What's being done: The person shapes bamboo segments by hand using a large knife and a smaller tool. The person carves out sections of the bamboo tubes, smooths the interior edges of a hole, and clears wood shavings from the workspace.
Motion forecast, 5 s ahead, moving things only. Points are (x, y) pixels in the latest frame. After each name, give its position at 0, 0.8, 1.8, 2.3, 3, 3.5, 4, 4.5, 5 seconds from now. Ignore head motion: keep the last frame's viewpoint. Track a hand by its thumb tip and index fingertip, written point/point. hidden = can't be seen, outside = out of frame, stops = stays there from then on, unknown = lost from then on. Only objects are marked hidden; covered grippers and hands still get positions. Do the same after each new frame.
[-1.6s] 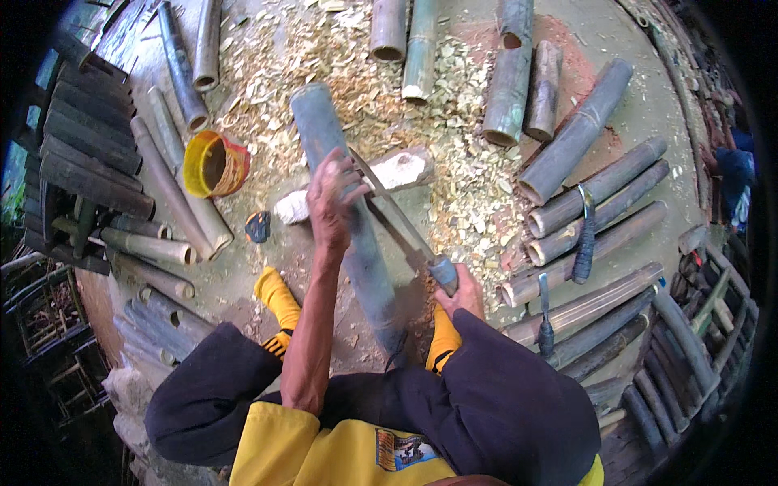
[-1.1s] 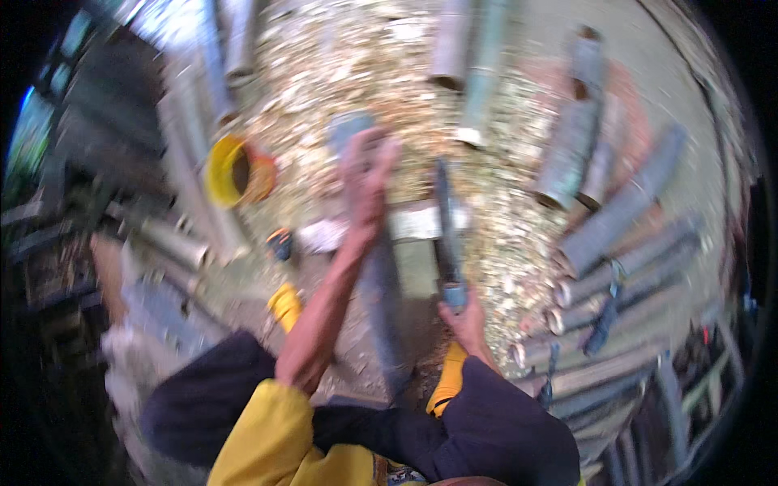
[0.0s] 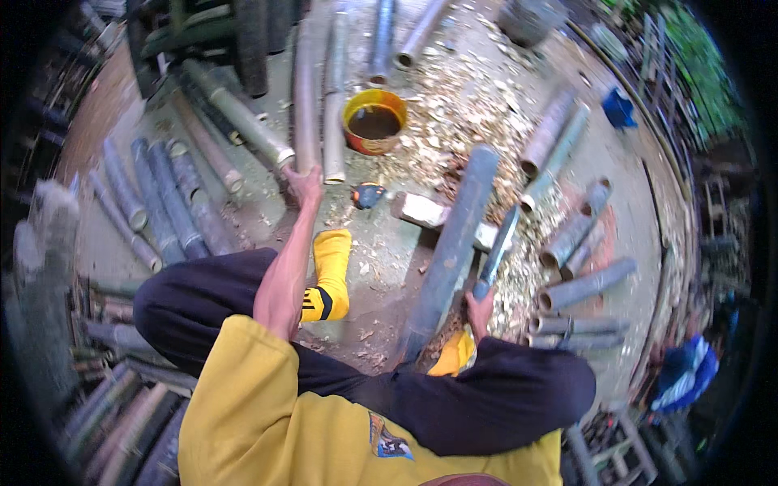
large machete knife: (497, 252) (519, 245) (557, 256) (619, 322) hidden (508, 224) (498, 209) (495, 197) (485, 199)
long brown bamboo pole: (305, 97) (190, 128) (520, 132) (521, 142) (550, 176) (420, 107) (494, 179) stops
left hand: (317, 168)/(287, 165) (145, 132)/(108, 132) unknown
right hand: (467, 292)/(483, 285) (494, 289)/(506, 286) (503, 345)/(541, 330) (537, 386)/(560, 369) (667, 426)/(679, 411) (472, 270)/(487, 264) (460, 256)/(473, 246) (459, 245)/(471, 236) (454, 246)/(467, 235)

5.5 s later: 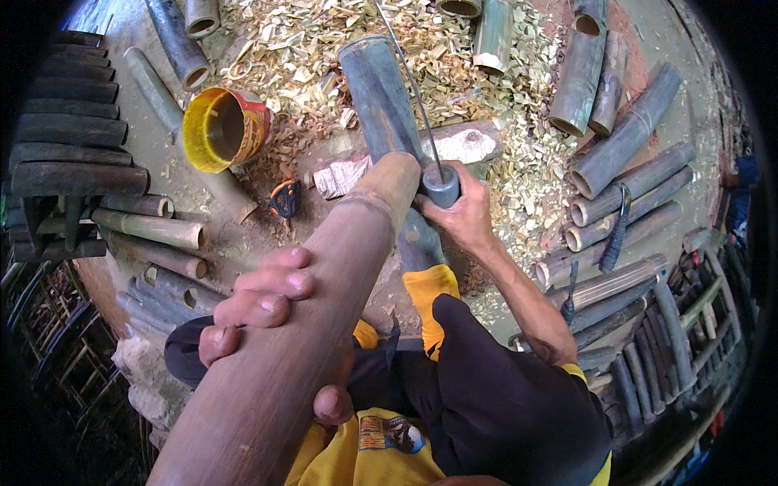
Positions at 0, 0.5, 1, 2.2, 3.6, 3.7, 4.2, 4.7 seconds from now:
large machete knife: (421, 107) (491, 145) (489, 196) (502, 139) (204, 109) (165, 138) (179, 128) (187, 150)
long brown bamboo pole: (298, 334) (298, 347) (297, 349) (123, 221) stops
wooden mallet block: (609, 83) (609, 83) (609, 83) (609, 83) (625, 93) (609, 88) (492, 206) (473, 217)
left hand: (345, 418)/(199, 331) (366, 400)/(232, 327) (359, 396)/(243, 322) (210, 207)/(183, 210) (236, 175)/(233, 170) (188, 191)/(185, 183) (173, 186)/(179, 187) (169, 181)/(158, 176)
right hand: (423, 202)/(435, 170) (554, 172)/(553, 145) (558, 206)/(551, 185) (519, 218)/(524, 207) (612, 98)/(606, 103) (595, 111)/(590, 104) (470, 241)/(508, 217) (460, 252)/(491, 226)

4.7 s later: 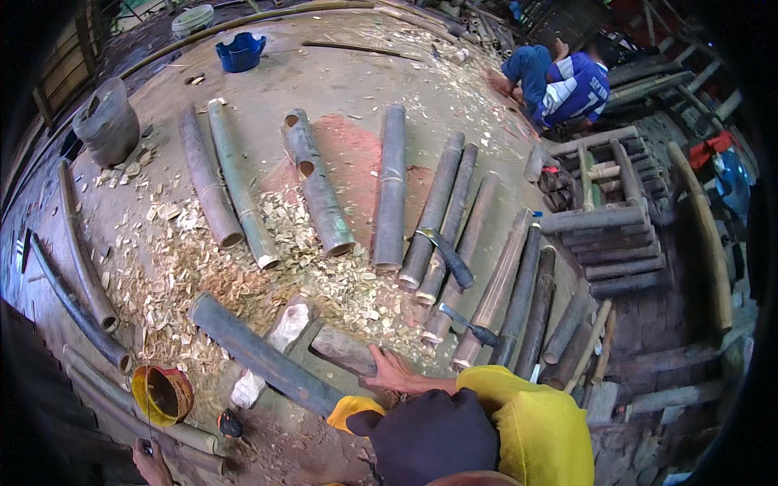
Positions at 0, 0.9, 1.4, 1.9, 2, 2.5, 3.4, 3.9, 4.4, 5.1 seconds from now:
large machete knife: (148, 419) (138, 405) (142, 391) (140, 383) (135, 382) (129, 391) (151, 426) (129, 419) (229, 374) (224, 370)
wooden mallet block: (350, 354) (349, 355) (351, 353) (350, 353) (346, 354) (351, 347) (352, 348) (352, 348) (289, 339) (279, 343)
left hand: (149, 444)/(139, 443) (136, 432)/(126, 438) (136, 428)/(121, 420) (136, 423)/(119, 411) (132, 429)/(116, 418) (135, 435)/(129, 430) (149, 456)/(143, 458) (139, 457)/(130, 451) (213, 410)/(210, 412) (205, 403)/(198, 409)
right hand: (366, 380)/(371, 347) (364, 382)/(369, 348) (366, 380)/(372, 347) (364, 381)/(372, 348) (364, 382)/(371, 347) (375, 373)/(385, 338) unknown

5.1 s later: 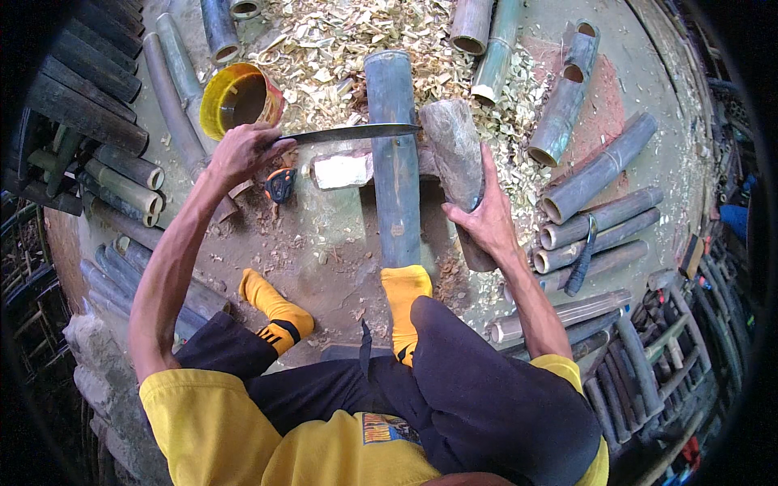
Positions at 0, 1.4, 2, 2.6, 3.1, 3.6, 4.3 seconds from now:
large machete knife: (340, 134) (339, 141) (335, 153) (336, 164) (339, 202) (334, 197) (344, 186)
wooden mallet block: (459, 176) (430, 126) (439, 104) (484, 178) (451, 224) (428, 222) (405, 238)
left hand: (285, 145)/(268, 145) (297, 141)/(277, 141) (308, 159)/(282, 158) (286, 211)/(280, 192) (268, 208)/(262, 193) (267, 198)/(272, 182) (272, 191)/(275, 178)
right hand: (450, 208)/(490, 143) (439, 161)/(437, 72) (438, 174)/(464, 72) (466, 217)/(499, 172) (437, 258)/(473, 215) (449, 270)/(467, 219) (448, 256)/(426, 222)

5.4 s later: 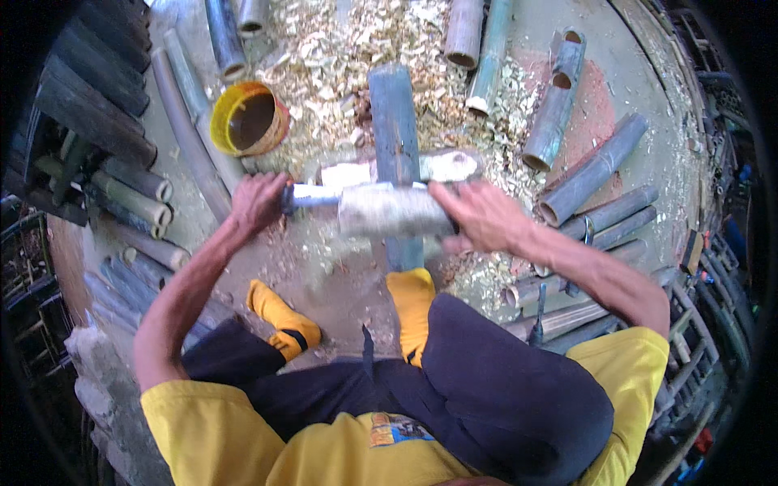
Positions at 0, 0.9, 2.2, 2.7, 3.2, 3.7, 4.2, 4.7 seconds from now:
large machete knife: (322, 196) (338, 150) (337, 158) (342, 160) (345, 180) (347, 207) (349, 199) (345, 191)
wooden mallet block: (413, 211) (497, 270) (484, 92) (461, 88) (494, 190) (509, 255) (441, 298) (418, 216)
left hand: (287, 193)/(284, 183) (267, 179)/(265, 159) (281, 182)/(268, 171) (282, 182)/(275, 171) (286, 211)/(284, 195) (276, 215)/(274, 198) (273, 202)/(280, 185) (276, 200)/(279, 184)
right hand: (447, 240)/(439, 188) (486, 297)/(518, 247) (426, 69)/outside (421, 114)/(447, 21) (482, 216)/(519, 157) (496, 274)/(524, 242) (475, 275)/(467, 235) (452, 228)/(431, 202)

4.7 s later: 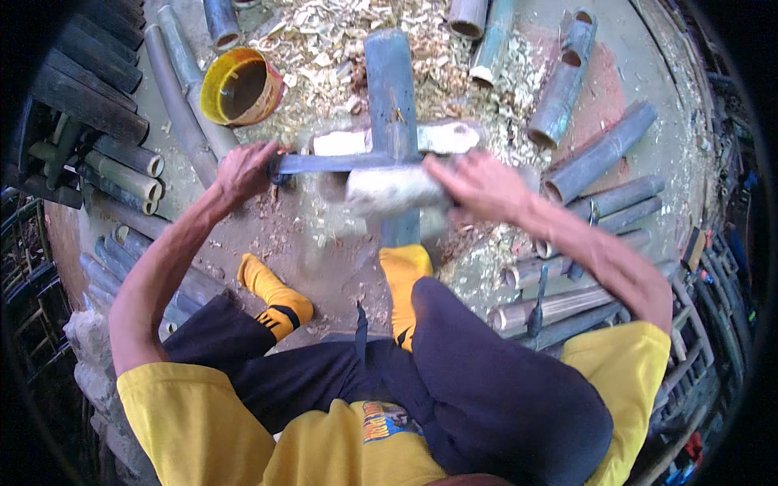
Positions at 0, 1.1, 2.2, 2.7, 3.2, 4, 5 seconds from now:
large machete knife: (338, 162) (336, 123) (333, 133) (330, 142) (349, 180) (346, 172) (338, 161)
wooden mallet block: (413, 187) (506, 153) (421, 112) (420, 114) (502, 200) (466, 191) (413, 184)
left hand: (266, 171)/(269, 155) (271, 150)/(267, 141) (281, 152)/(279, 139) (278, 165)/(278, 144) (270, 181)/(270, 164) (265, 172)/(267, 162) (265, 157)/(270, 146)
right hand: (449, 201)/(428, 172) (496, 187)/(540, 121) (432, 144)/(420, 66) (441, 172)/(447, 92) (485, 225)/(523, 181) (468, 244)/(498, 185) (443, 218)/(412, 189)

